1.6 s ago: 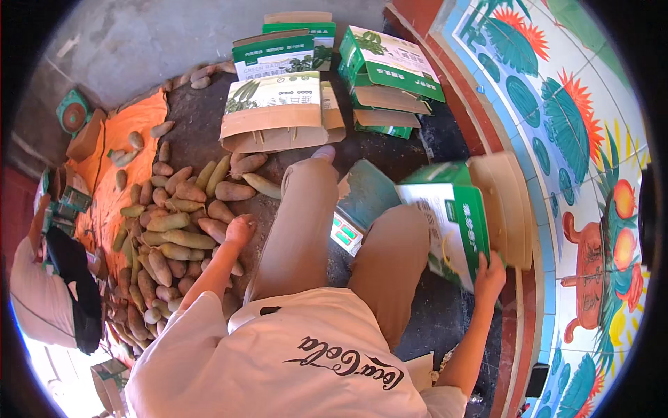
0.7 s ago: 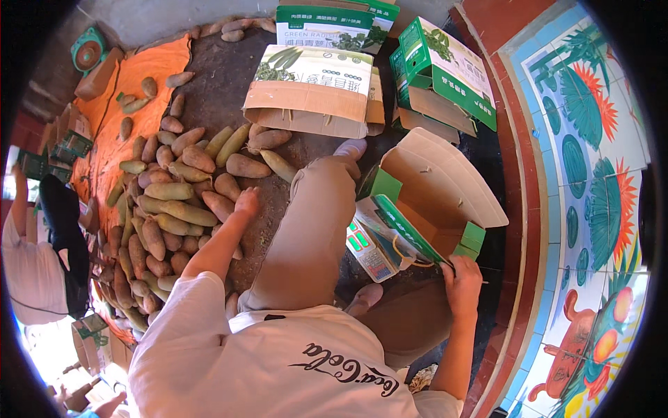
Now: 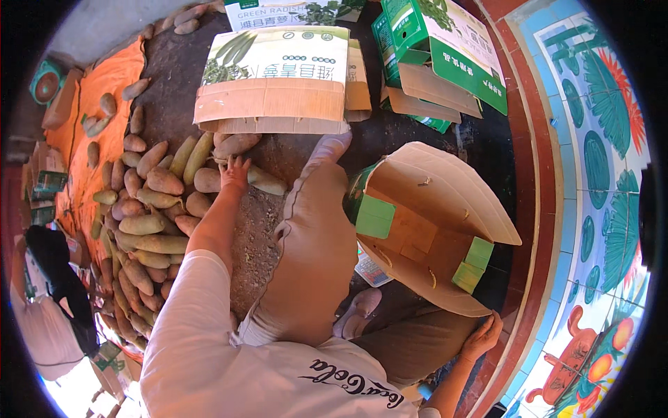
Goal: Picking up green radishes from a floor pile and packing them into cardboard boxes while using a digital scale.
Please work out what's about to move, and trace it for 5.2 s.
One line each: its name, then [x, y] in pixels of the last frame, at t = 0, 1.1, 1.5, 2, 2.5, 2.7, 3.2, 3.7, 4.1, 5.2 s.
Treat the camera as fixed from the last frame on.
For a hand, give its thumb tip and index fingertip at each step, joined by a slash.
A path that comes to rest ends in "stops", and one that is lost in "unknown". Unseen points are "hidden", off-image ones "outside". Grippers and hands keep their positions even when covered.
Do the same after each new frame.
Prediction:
open green and white cardboard box: [423, 230] [423, 230] [423, 230] [431, 223] [435, 225] [436, 223] [436, 228] [423, 222] [417, 217] [410, 216]
long pale green radish: [265, 182] [241, 201] [226, 170] [378, 158] [413, 203] [410, 218] hidden hidden hidden hidden
tapered muddy brown radish: [211, 180] [211, 180] [211, 180] [211, 180] [211, 180] [211, 180] [211, 180] [211, 180] [211, 180] [243, 223]
left hand: [245, 179]/[249, 161] [237, 220]/[237, 221] [214, 217]/[217, 205] [364, 237]/[343, 203] [425, 224]/[408, 203] [417, 235]/[400, 216] [437, 220]/[442, 208] [229, 172]/[231, 172] [211, 211]/[199, 196] [248, 215]/[229, 190]
right hand: [495, 318]/[496, 312] [491, 314]/[497, 309] [485, 315]/[496, 310] [423, 269]/[432, 254] [414, 278]/[422, 269] [414, 278]/[419, 270] [418, 280]/[422, 272] [427, 280]/[430, 269] [431, 286]/[433, 268] [429, 296]/[431, 264]

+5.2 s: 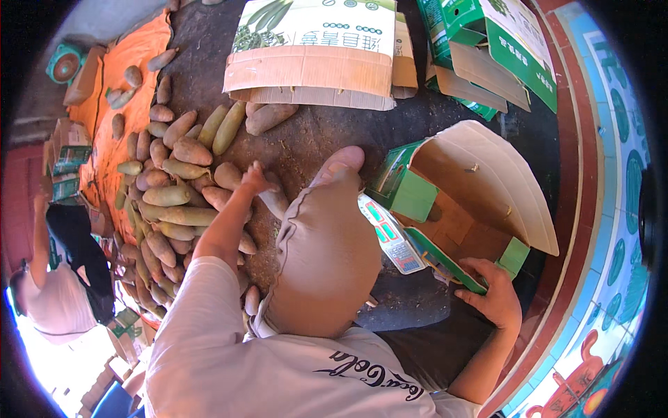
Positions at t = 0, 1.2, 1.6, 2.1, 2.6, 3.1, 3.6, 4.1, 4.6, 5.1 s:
open green and white cardboard box: [454, 209] [478, 233] [481, 232] [479, 232] [464, 228] [466, 233] [466, 229] [463, 221] [470, 223] [477, 222]
tapered muddy brown radish: [273, 196] [304, 91] [450, 181] [452, 231] stops
plump reddish-brown radish: [220, 199] [220, 199] [220, 199] [220, 199] [220, 199] [220, 199] [220, 199] [220, 199] [220, 199] [237, 216]
left hand: [279, 188]/[260, 162] [291, 124]/[267, 63] [471, 208]/[489, 165] [372, 112]/[371, 95] [203, 218]/[199, 206] [234, 249]/[226, 233] [233, 221]/[222, 201] [225, 203]/[216, 179] [220, 199]/[219, 184] [216, 204]/[215, 193]
right hand: [462, 297]/[469, 262] [446, 278]/[455, 259] [444, 274]/[450, 258] [449, 274]/[453, 263] [450, 276]/[452, 261] [462, 282]/[468, 266] [464, 283]/[469, 264] [463, 287]/[469, 264] [463, 291]/[471, 264] [457, 289]/[465, 266]

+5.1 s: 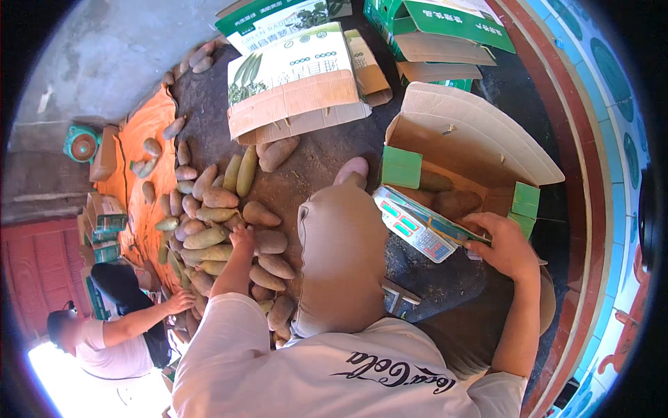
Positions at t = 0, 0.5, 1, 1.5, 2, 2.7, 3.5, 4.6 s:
open green and white cardboard box: [459, 172] [474, 184] [471, 181] [472, 181] [467, 176] [456, 174] [454, 170] [465, 179]
plump reddish-brown radish: [268, 241] [281, 259] [330, 144] [472, 185] [451, 175] [429, 166] stops
short muddy brown radish: [276, 265] [276, 265] [276, 265] [276, 265] [276, 265] [276, 265] [286, 271] [262, 215]
left hand: [252, 241]/[249, 232] [290, 248]/[280, 243] [294, 158]/[271, 140] [443, 164]/[436, 132] [256, 201]/[250, 195] [273, 270]/[262, 251] [279, 262]/[279, 254] [272, 212]/[247, 202]
right hand: [473, 246]/[473, 222] [468, 245]/[472, 227] [456, 239]/[461, 224] [457, 233]/[461, 224] [455, 235]/[458, 223] [472, 232]/[472, 216] [476, 234]/[475, 214] [457, 233]/[461, 219]

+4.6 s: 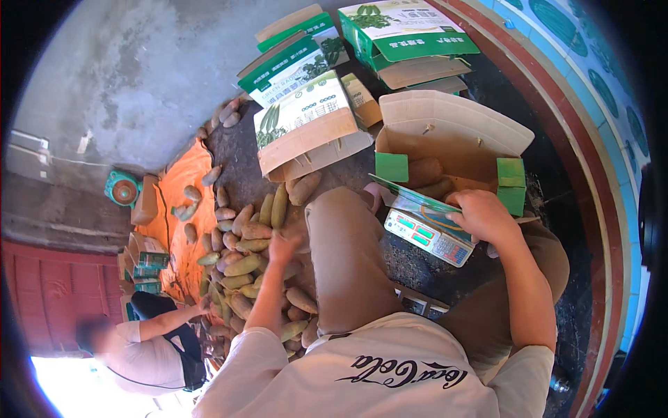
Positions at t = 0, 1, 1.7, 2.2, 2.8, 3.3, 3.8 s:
short muddy brown radish: [294, 240] [453, 181] stops
long slender green radish: [277, 274] [277, 274] [277, 274] [297, 271] [352, 136] [469, 168] [469, 168]
left hand: [303, 236]/[281, 231] [301, 206]/[294, 197] [272, 289]/[264, 278] [303, 284]/[299, 289] [336, 167]/[325, 141] [330, 156]/[326, 141] [292, 281]/[286, 276]

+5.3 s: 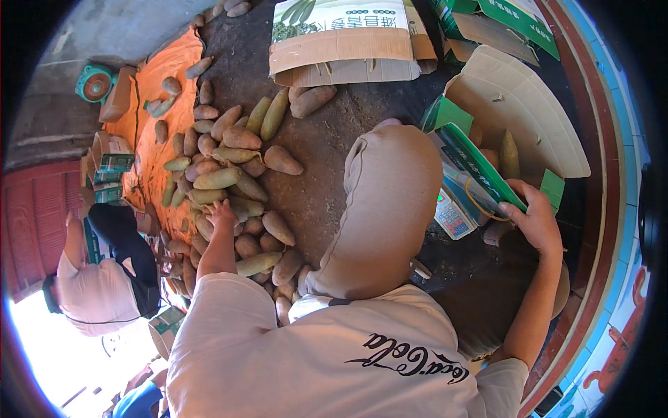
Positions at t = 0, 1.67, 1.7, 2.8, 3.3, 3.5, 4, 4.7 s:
open green and white cardboard box: [496, 144] [511, 154] [511, 154] [508, 151] [504, 145] [505, 145] [511, 152] [513, 150]
thick olive-green radish: [230, 213] [363, 74] [386, 70] [483, 148] stops
small yellow-green radish: [258, 263] [258, 263] [258, 263] [258, 263] [267, 261] [265, 262] [289, 151] [499, 148]
left hand: [234, 218]/[229, 201] [354, 110]/[357, 69] [384, 98]/[397, 52] [265, 245]/[260, 230] [261, 264]/[253, 251] [256, 274]/[249, 257] [276, 177]/[263, 154] [379, 88]/[384, 67]
right hand: [508, 207]/[510, 187] [492, 205]/[497, 189] [491, 205]/[496, 190] [499, 205]/[504, 190] [501, 202]/[506, 185] [501, 201]/[505, 184] [496, 203]/[501, 187] [492, 201]/[497, 187]

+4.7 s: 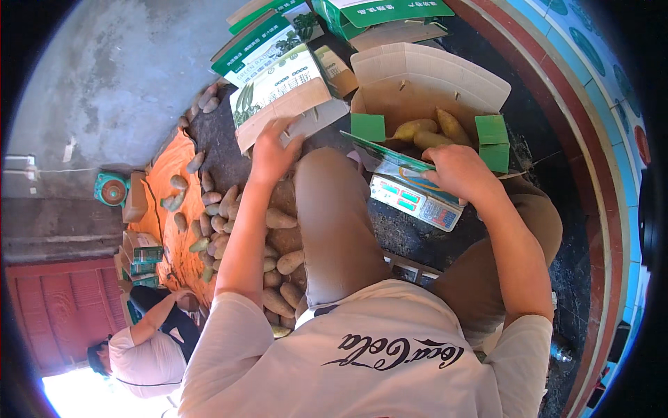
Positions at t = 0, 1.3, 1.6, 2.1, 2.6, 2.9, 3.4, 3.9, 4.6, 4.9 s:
oblong dusty brown radish: [291, 261] [296, 263] [294, 265] [288, 271] [293, 266] [285, 273] [281, 275] [266, 184] [448, 139] [448, 139]
left hand: [301, 136]/[298, 120] [316, 270]/[319, 255] [315, 271]/[318, 258] [311, 267]/[311, 259] [299, 259]/[300, 254] [286, 272]/[283, 270] [289, 274]/[286, 271] [258, 192]/[261, 192] [304, 107]/[301, 94] [259, 154]/[259, 146]
right hand: [431, 176]/[434, 163] [444, 177]/[443, 159] [444, 181]/[442, 162] [435, 179]/[438, 160] [445, 185]/[447, 162] [438, 182]/[437, 159] [432, 176]/[432, 158] [427, 179]/[436, 168] stops

